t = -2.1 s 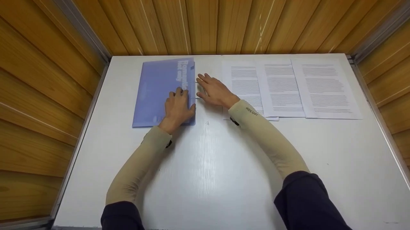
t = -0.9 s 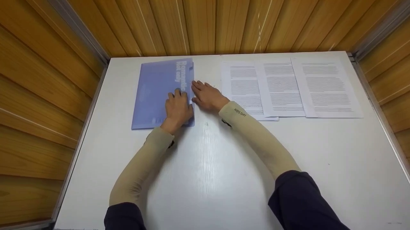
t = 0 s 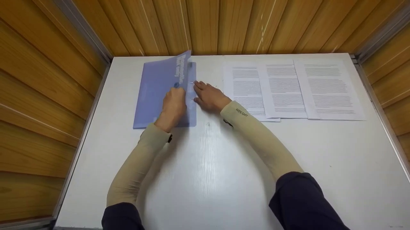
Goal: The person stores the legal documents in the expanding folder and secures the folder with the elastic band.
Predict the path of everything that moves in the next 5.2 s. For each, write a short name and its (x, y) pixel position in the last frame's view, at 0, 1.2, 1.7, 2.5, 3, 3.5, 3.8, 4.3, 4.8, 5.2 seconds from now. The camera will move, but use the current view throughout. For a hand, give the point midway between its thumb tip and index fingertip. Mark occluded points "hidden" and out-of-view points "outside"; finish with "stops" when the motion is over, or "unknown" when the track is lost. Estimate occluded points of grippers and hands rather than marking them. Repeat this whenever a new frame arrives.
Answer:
left hand: (185, 101) (172, 92) (167, 92) (157, 87) (153, 87) (156, 88) stops

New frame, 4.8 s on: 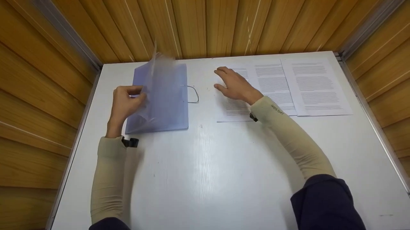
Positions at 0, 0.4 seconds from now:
right hand: (218, 80) (239, 71)

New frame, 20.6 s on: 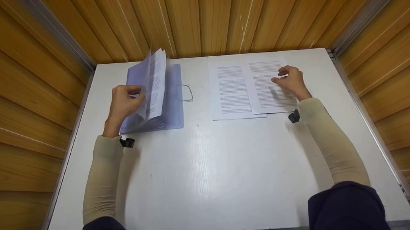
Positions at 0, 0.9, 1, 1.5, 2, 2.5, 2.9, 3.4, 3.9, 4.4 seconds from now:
right hand: (279, 76) (295, 85) (294, 86) (294, 87) (294, 86) (299, 86) (299, 90) (297, 91) (295, 89) unknown

